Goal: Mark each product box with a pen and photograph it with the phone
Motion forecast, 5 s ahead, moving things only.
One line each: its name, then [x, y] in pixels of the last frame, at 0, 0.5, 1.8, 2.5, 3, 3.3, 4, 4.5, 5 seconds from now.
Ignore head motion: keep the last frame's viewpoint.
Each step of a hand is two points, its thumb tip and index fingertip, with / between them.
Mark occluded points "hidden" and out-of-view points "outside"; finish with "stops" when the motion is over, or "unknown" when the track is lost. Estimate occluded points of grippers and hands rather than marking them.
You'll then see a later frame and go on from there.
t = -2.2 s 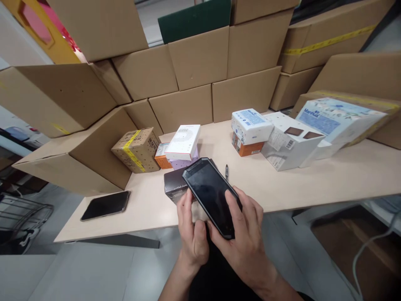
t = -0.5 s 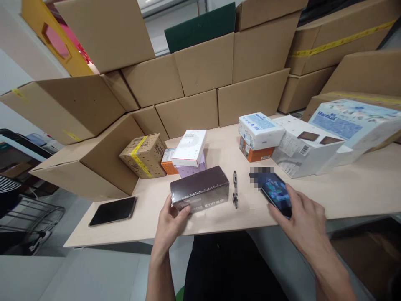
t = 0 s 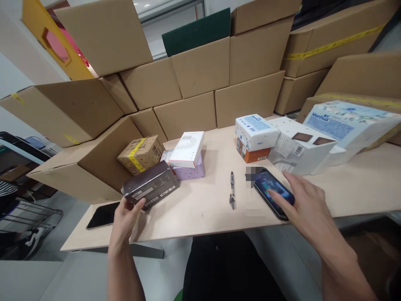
small Manhua tissue pack: [256, 131] [250, 129] [197, 197] [199, 191] [199, 195] [198, 196] [200, 195] [199, 191] [194, 193]
pen: [232, 190] [232, 190] [232, 190] [232, 190] [232, 190] [232, 190] [232, 179] [234, 180] [222, 183]
right hand: [271, 191]/[281, 171] [244, 138]/[262, 126] [219, 207]/[219, 187] [221, 208]/[224, 185] [220, 213]/[224, 198] [220, 213]/[224, 198] [227, 189]/[227, 189] [239, 184]/[234, 178] [210, 183]/[210, 182]

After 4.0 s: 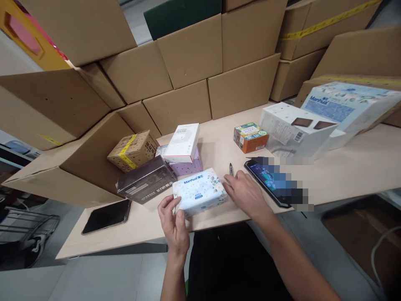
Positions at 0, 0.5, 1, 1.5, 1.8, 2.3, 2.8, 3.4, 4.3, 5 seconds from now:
black phone in rugged case: [274, 182] [274, 182] [274, 182] [274, 182] [274, 182] [274, 182] [274, 182] [273, 181] [213, 198] [207, 197]
small Manhua tissue pack: [199, 191] [198, 187] [192, 188] [193, 188] [193, 189] [198, 187] [198, 179] [181, 189] stops
pen: [231, 171] [236, 173] [224, 178] [220, 175] [218, 175] [234, 176] [227, 182] [230, 178] stops
left hand: [179, 211]/[180, 200] [215, 206]/[210, 188] [215, 205]/[210, 189] [214, 205]/[211, 190] [214, 205]/[210, 190] [213, 203]/[209, 190] [210, 192]/[207, 179] [221, 214]/[227, 206] [202, 211]/[187, 189] [197, 213]/[183, 191]
right hand: [226, 182]/[226, 182] [239, 176]/[233, 170] [209, 177]/[209, 176] [208, 174]/[209, 180] [207, 175]/[208, 181] [224, 169]/[222, 170] [236, 178]/[224, 170] [265, 194]/[281, 174] [215, 213]/[229, 190] [208, 213]/[220, 192]

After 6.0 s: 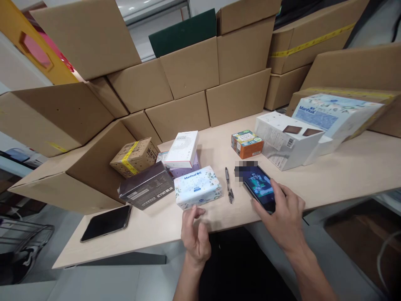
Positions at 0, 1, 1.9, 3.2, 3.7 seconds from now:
small Manhua tissue pack: [197, 186] [203, 191] [208, 153] stops
small orange and green box: [247, 143] [247, 143] [238, 141] [204, 199] [204, 195]
left hand: [200, 224]/[194, 207] [175, 206]/[177, 195] [180, 207]/[181, 197] [192, 215]/[188, 196] [196, 208]/[192, 194]
right hand: [255, 197]/[271, 179] [228, 200]/[213, 178] [227, 147]/[235, 140] [210, 215]/[208, 195] [218, 211]/[215, 193]

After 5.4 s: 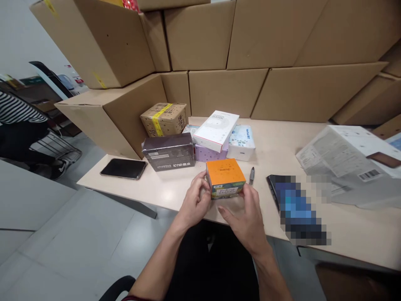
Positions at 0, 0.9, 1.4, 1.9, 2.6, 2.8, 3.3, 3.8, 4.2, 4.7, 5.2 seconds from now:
pen: [252, 176] [252, 176] [252, 176] [255, 178] [277, 196] [268, 187] [250, 183] [246, 181] [269, 189] [244, 189] [241, 190]
small orange and green box: [225, 177] [217, 182] [226, 183] [226, 185] [224, 184] [223, 183] [220, 181] [219, 181] [224, 183] stops
right hand: [221, 204]/[240, 180] [231, 202]/[232, 181] [251, 197]/[250, 184] [251, 189]/[244, 184] [264, 190]/[262, 180] [253, 178]/[249, 182] [228, 175]/[224, 180] [226, 175]/[221, 179] [252, 177]/[247, 172] [249, 189]/[240, 176] [278, 217]/[314, 203]

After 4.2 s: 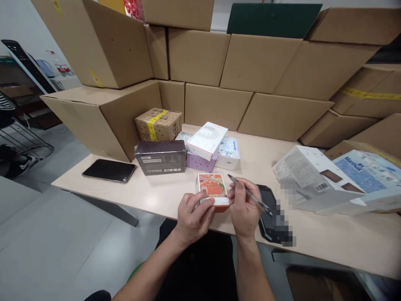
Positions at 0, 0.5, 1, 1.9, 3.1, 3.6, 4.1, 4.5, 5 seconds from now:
black phone in rugged case: [271, 214] [271, 214] [268, 211] [219, 204] [218, 204] [218, 205] [262, 206] [254, 203] [260, 216]
pen: [251, 196] [229, 196] stops
small orange and green box: [212, 190] [212, 189] [213, 188] [201, 187] [200, 187] [200, 187] [212, 189] [211, 189] [213, 186]
left hand: [210, 206]/[214, 200] [208, 203]/[212, 198] [206, 204]/[211, 194] [201, 204]/[204, 188] [200, 202]/[203, 186] [200, 202]/[203, 186] [201, 202]/[204, 188] [200, 203]/[203, 188] [191, 206]/[195, 190]
right hand: [238, 185]/[233, 181] [234, 196]/[226, 183] [257, 221]/[285, 210] [211, 215]/[236, 197] [210, 215]/[236, 197] [210, 215]/[237, 197] [250, 211]/[281, 201] [244, 209]/[265, 198] [202, 200]/[217, 185]

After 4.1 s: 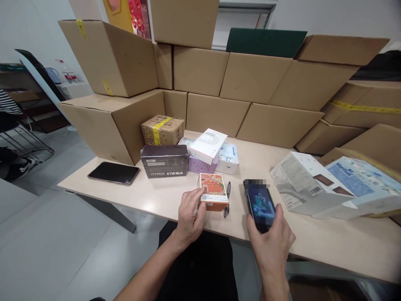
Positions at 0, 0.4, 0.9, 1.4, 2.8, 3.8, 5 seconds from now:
small orange and green box: [213, 191] [213, 191] [214, 188] [259, 155] [252, 156] stops
white Super Meal box: [306, 185] [306, 185] [306, 185] [306, 185] [298, 191] [204, 202] [201, 201]
left hand: [203, 203]/[206, 189] [202, 204]/[206, 189] [194, 206]/[197, 192] [207, 209]/[214, 200] [205, 206]/[212, 198] [185, 191]/[184, 181] [176, 191]/[179, 182]
right hand: [249, 213]/[279, 203] [243, 211]/[263, 201] [204, 201]/[218, 187] [254, 161]/[269, 152] [326, 221]/[346, 211] [221, 232]/[229, 212] [204, 240]/[214, 223]

